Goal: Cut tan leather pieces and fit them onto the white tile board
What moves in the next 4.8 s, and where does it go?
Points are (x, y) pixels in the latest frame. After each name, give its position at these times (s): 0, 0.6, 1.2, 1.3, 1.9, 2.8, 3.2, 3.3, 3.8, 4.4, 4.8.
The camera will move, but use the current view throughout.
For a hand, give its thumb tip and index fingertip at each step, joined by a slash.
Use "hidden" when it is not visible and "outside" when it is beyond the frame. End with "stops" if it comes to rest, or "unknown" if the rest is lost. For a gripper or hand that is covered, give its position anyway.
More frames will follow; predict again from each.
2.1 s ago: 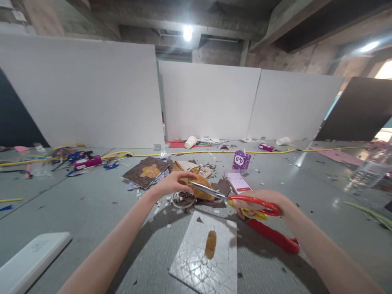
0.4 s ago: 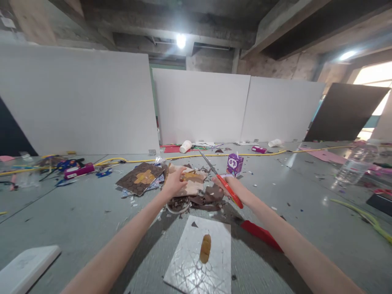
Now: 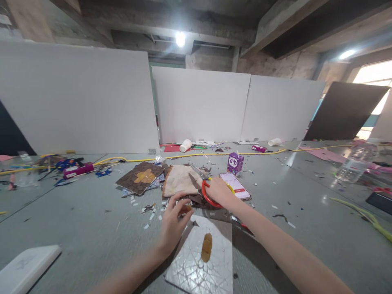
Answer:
red and yellow handled scissors: (206, 189) (204, 219) (208, 221) (208, 221) (205, 218) (224, 203) (226, 202) (226, 202) (223, 202) (228, 210) (232, 209)
red utility knife: (245, 226) (245, 226) (239, 207) (214, 180) (191, 182) stops
left hand: (189, 208)/(191, 201) (189, 209)/(189, 211) (189, 204)/(187, 206) (189, 204)/(187, 206) (194, 216)/(196, 217) (178, 214)/(183, 213) (188, 219)/(190, 221) (188, 219)/(190, 222) (187, 224)/(191, 224) (185, 229)/(190, 227) (186, 225)/(191, 222)
right hand: (208, 186)/(210, 189) (206, 221)/(210, 221) (238, 208)/(239, 208) (211, 184)/(215, 184) (213, 230)/(219, 224) (230, 211)/(233, 209) (210, 252)/(210, 228) (209, 268)/(207, 235) (230, 210)/(228, 205) (243, 223)/(236, 216) (235, 208)/(230, 207)

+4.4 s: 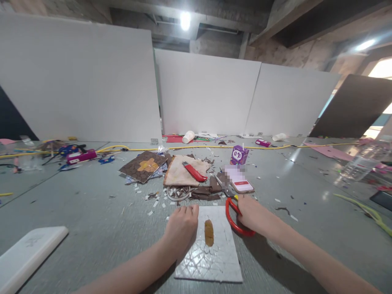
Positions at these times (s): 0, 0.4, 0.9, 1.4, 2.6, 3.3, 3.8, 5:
red and yellow handled scissors: (232, 201) (235, 199) (242, 200) stops
small tan leather piece: hidden hidden hidden (202, 204) hidden (207, 217) stops
left hand: (188, 216)/(193, 215) (189, 213)/(195, 210) (211, 213)/(200, 205) (202, 202)/(197, 202) (202, 227)/(204, 231) (200, 217)/(205, 215) (200, 218)/(205, 220) (201, 219)/(204, 223)
right hand: (245, 213)/(239, 207) (239, 199)/(233, 197) (206, 211)/(201, 207) (208, 206)/(208, 207) (209, 214)/(204, 218) (215, 205)/(210, 206) (216, 215)/(208, 221) (208, 217)/(208, 220)

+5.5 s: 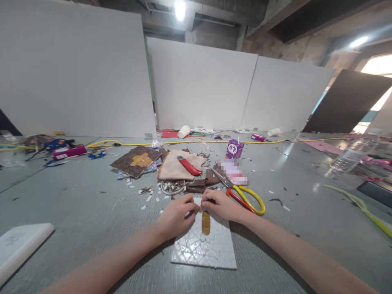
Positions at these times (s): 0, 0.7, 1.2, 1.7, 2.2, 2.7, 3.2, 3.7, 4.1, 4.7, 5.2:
small tan leather piece: (201, 209) (201, 210) (198, 202) stops
left hand: (194, 211)/(197, 215) (194, 212)/(198, 214) (192, 206)/(196, 206) (193, 206)/(196, 207) (194, 206)/(196, 208) (193, 206)/(193, 210) (193, 206)/(193, 211) (192, 206)/(192, 211) (194, 206)/(194, 208) (196, 201)/(195, 205) (195, 201)/(193, 208)
right hand: (203, 204)/(203, 210) (202, 212)/(202, 212) (202, 200)/(200, 202) (203, 199)/(199, 198) (203, 211)/(201, 212) (206, 207)/(203, 213) (205, 210)/(208, 215) (205, 211)/(207, 214) (200, 206)/(201, 206) (201, 198)/(199, 203) (205, 209)/(202, 212)

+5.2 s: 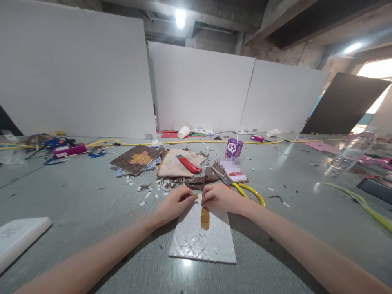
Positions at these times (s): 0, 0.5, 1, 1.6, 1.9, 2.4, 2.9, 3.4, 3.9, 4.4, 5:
small tan leather piece: (196, 197) (196, 197) (196, 197) (192, 192) (190, 191) (188, 189) (192, 194) (198, 196) (200, 202) (202, 206) (201, 207)
left hand: (195, 196)/(192, 204) (194, 196)/(193, 203) (194, 197)/(193, 203) (189, 192)/(189, 197) (187, 191)/(188, 198) (185, 190)/(186, 196) (192, 194)/(190, 199) (196, 197)/(197, 201) (199, 200)/(196, 205) (193, 199)/(196, 201) (193, 200)/(196, 201)
right hand: (204, 205)/(201, 208) (204, 207)/(207, 210) (204, 209)/(208, 212) (205, 204)/(205, 206) (205, 199)/(202, 201) (200, 170)/(199, 173) (202, 183)/(196, 182) (201, 199)/(199, 199) (200, 201)/(201, 202) (202, 203)/(203, 205) (201, 204)/(202, 208)

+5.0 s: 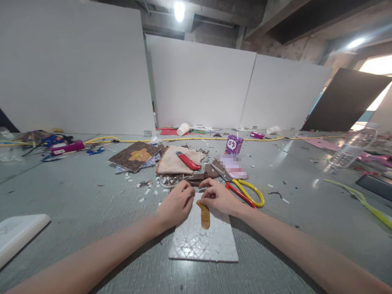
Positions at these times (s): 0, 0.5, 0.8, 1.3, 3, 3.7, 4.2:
red and yellow handled scissors: (235, 184) (235, 184) (235, 184) (235, 184) (215, 175) stops
small tan leather piece: (200, 203) (201, 202) (200, 203) (199, 195) (191, 150) (193, 153) (192, 153)
left hand: (193, 196)/(196, 198) (188, 197)/(195, 197) (187, 198)/(195, 198) (199, 195)/(199, 196) (193, 151)/(191, 151) (194, 152)/(193, 153) (195, 152)/(193, 153)
right hand: (200, 201)/(201, 204) (201, 199)/(202, 201) (201, 200)/(201, 203) (206, 185)/(205, 184) (206, 177)/(214, 188) (206, 177)/(215, 191) (205, 177)/(216, 192)

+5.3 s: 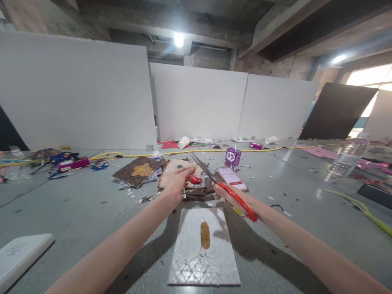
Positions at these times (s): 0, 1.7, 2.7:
red and yellow handled scissors: (220, 185) (219, 189) (225, 197)
small tan leather piece: (195, 167) (194, 170) (203, 201)
left hand: (196, 169)/(195, 168) (198, 169)/(195, 170) (204, 201)/(205, 200)
right hand: (213, 185)/(219, 201) (213, 188)/(218, 208) (226, 198)/(233, 206)

